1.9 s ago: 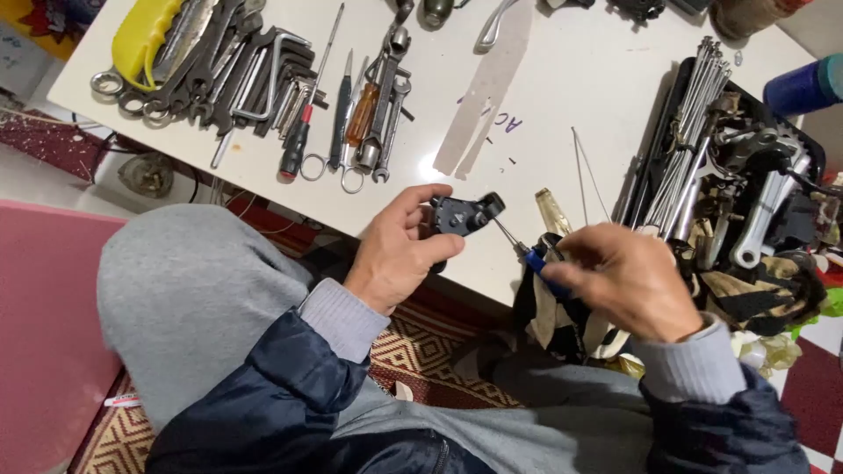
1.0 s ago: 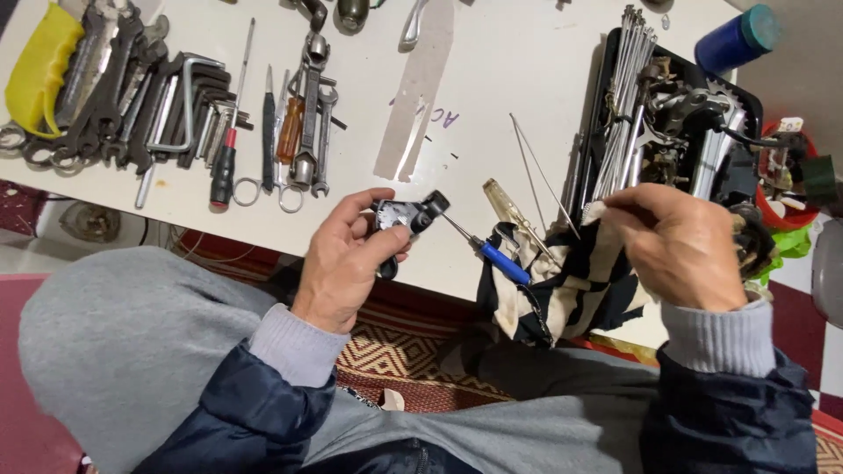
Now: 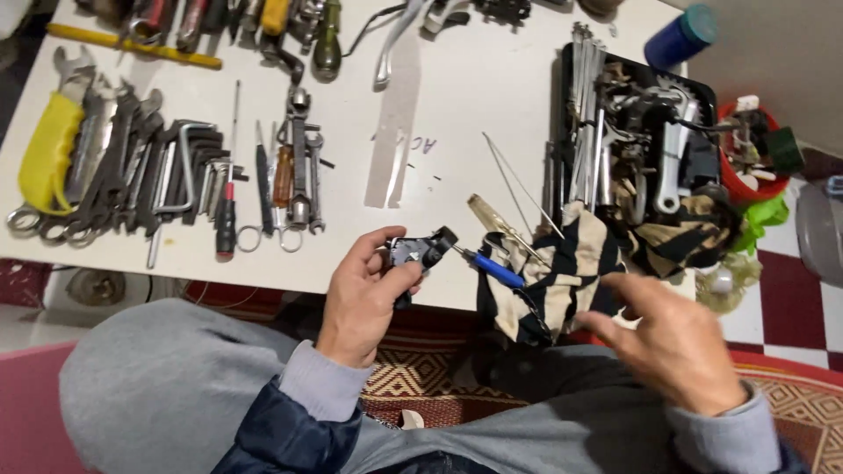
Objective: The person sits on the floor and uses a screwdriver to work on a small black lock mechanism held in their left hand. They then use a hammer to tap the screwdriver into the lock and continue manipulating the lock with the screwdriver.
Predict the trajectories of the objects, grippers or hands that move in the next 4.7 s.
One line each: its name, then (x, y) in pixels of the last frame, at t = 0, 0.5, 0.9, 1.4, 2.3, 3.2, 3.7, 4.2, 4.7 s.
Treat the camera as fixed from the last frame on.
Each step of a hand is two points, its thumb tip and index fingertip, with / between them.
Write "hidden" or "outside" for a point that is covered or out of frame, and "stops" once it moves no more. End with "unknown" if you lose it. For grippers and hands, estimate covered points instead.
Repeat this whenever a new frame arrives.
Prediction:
small black lock mechanism: (418, 252) (423, 255) (420, 254) (407, 248) (409, 244) (419, 244) (423, 244) (432, 243) (439, 242)
blue-handled screwdriver: (486, 265) (486, 265) (470, 251) (436, 233) (428, 231) hidden hidden hidden hidden
black and cream striped cloth: (551, 279) (559, 274) (544, 265) (517, 247) (493, 248) (505, 245) stops
large wooden-handled screwdriver: hidden hidden hidden (542, 176) (542, 176) (554, 173) (596, 165) stops
left hand: (418, 267)/(406, 232) (426, 270)/(412, 234) (421, 270)/(407, 234) (409, 264)/(393, 232) (413, 261)/(396, 227) (422, 261)/(408, 228) (427, 259)/(414, 226) (435, 261)/(419, 226) (445, 261)/(427, 221)
right hand: (581, 325)/(604, 276) (549, 309)/(564, 293) (527, 291)/(533, 280) (483, 265)/(481, 254) (530, 204)/(536, 210) (540, 203)/(543, 197) (562, 185)/(573, 172) (544, 193)/(561, 172) (565, 190)/(557, 174)

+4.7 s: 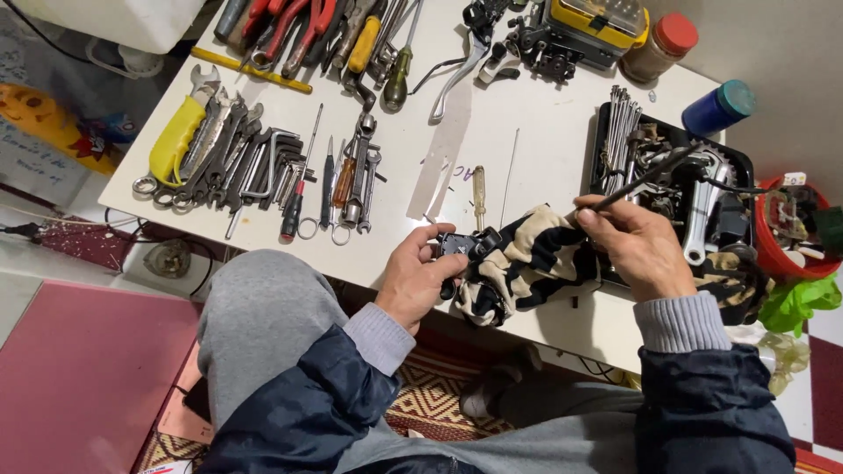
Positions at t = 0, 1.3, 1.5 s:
large wooden-handled screwdriver: (613, 200) (635, 353) (639, 331)
right hand: (581, 214)/(577, 202) (644, 427)/(633, 344) (648, 380)/(647, 315)

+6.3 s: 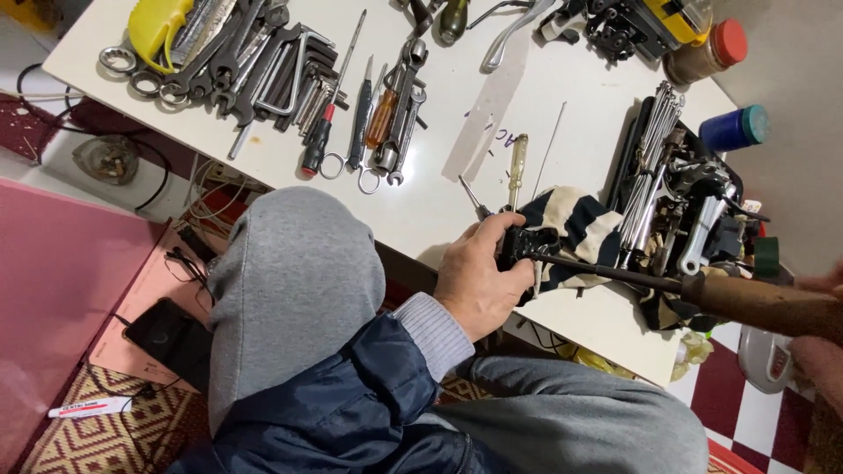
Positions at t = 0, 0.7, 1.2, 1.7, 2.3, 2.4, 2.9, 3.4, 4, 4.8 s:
small black lock mechanism: (529, 244) (525, 243) (523, 242) (523, 241) (522, 243) (529, 246) (525, 244) (521, 241) (524, 243) (473, 217)
large wooden-handled screwdriver: hidden hidden hidden (673, 300) (662, 332) (662, 342) (652, 345) (646, 342) (645, 352) (658, 239)
left hand: (528, 261)/(520, 221) (525, 260)/(519, 219) (523, 259)/(517, 218) (522, 257)/(518, 215) (518, 259)/(523, 213) (519, 262)/(526, 217) (514, 260)/(525, 214) (510, 259)/(522, 213) (508, 257)/(525, 213) (473, 227)/(453, 196)

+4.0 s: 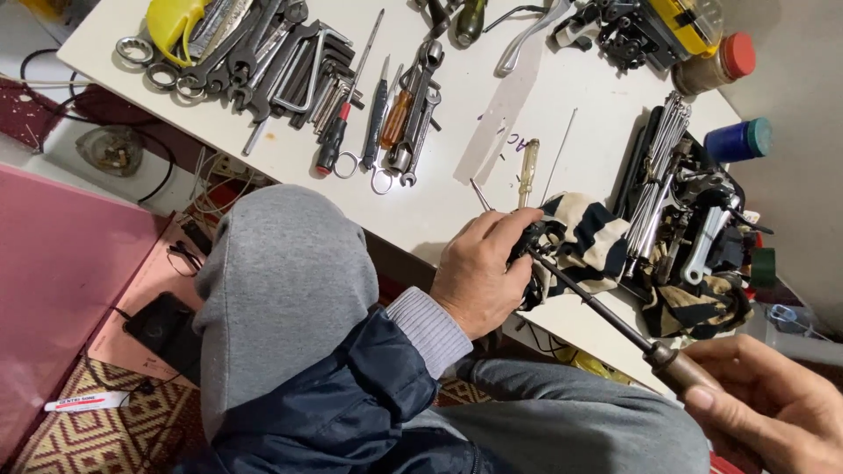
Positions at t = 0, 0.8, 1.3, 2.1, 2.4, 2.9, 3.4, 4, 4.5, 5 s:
small black lock mechanism: (535, 240) (484, 213) (469, 229) (470, 230) (471, 229) (460, 229) (461, 229) (463, 232) (470, 233) (476, 228)
large wooden-handled screwdriver: (652, 352) (671, 239) (588, 194) (585, 208) stops
left hand: (518, 253)/(537, 210) (484, 223)/(464, 191) (467, 237)/(455, 207) (463, 237)/(454, 210) (464, 237)/(454, 208) (477, 239)/(465, 203) (479, 242)/(468, 208) (478, 241)/(463, 210) (473, 250)/(459, 210) (474, 244)/(454, 206)
right hand: (682, 390)/(672, 365) (668, 262)/(680, 239) (589, 210)/(585, 199) (505, 160)/(506, 159) (504, 164)/(504, 166) (481, 217)/(479, 215) (479, 220)/(480, 216) (478, 219)/(478, 223) (493, 224)/(490, 221) (530, 189)/(532, 181)

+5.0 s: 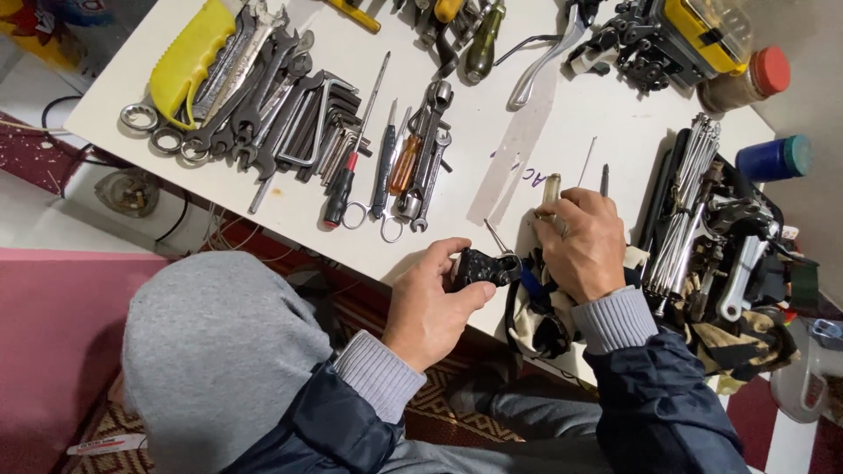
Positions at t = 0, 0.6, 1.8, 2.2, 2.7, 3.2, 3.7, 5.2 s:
left hand: (482, 288)/(461, 245) (483, 291)/(463, 246) (486, 289)/(466, 246) (493, 291)/(474, 244) (492, 292)/(479, 243) (490, 291)/(476, 244) (488, 292)/(475, 247) (482, 284)/(467, 243)
right hand: (541, 220)/(544, 213) (540, 221)/(545, 218) (542, 245)/(546, 253) (512, 273)/(521, 271) (508, 267)/(516, 269) (503, 268)/(511, 267) (503, 263)/(511, 267) (543, 221)/(572, 204)

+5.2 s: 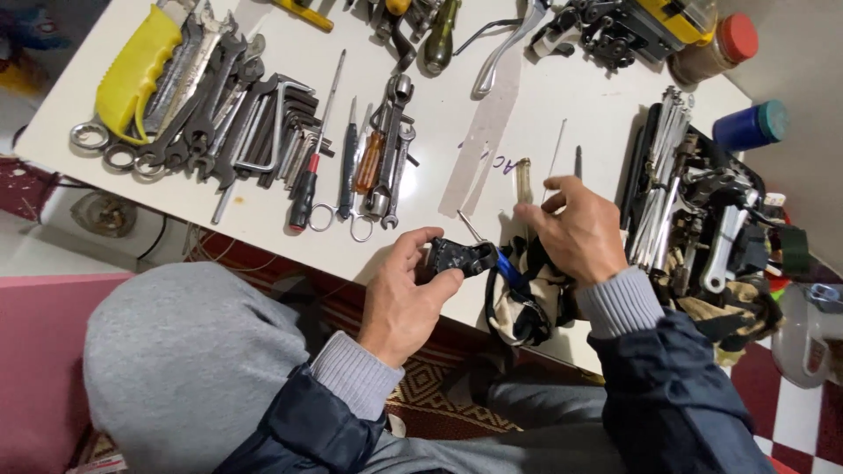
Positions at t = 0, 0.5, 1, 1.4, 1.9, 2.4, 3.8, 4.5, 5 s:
small black lock mechanism: (460, 258) (458, 260) (460, 267) (459, 272) stops
clear-handled tester screwdriver: (524, 198) (588, 205) (567, 270) (566, 286) (563, 289) (565, 290) (550, 292) (552, 298) (557, 295)
left hand: (455, 276)/(440, 236) (455, 275)/(449, 237) (466, 273)/(454, 246) (469, 273)/(455, 251) (469, 276)/(455, 252) (470, 279)/(456, 255) stops
right hand: (518, 207)/(547, 188) (596, 200)/(614, 140) (586, 289)/(606, 266) (566, 297)/(589, 288) (561, 304)/(583, 293) (560, 303)/(582, 294) (554, 304)/(556, 278) (551, 303)/(561, 292) (552, 307)/(562, 287)

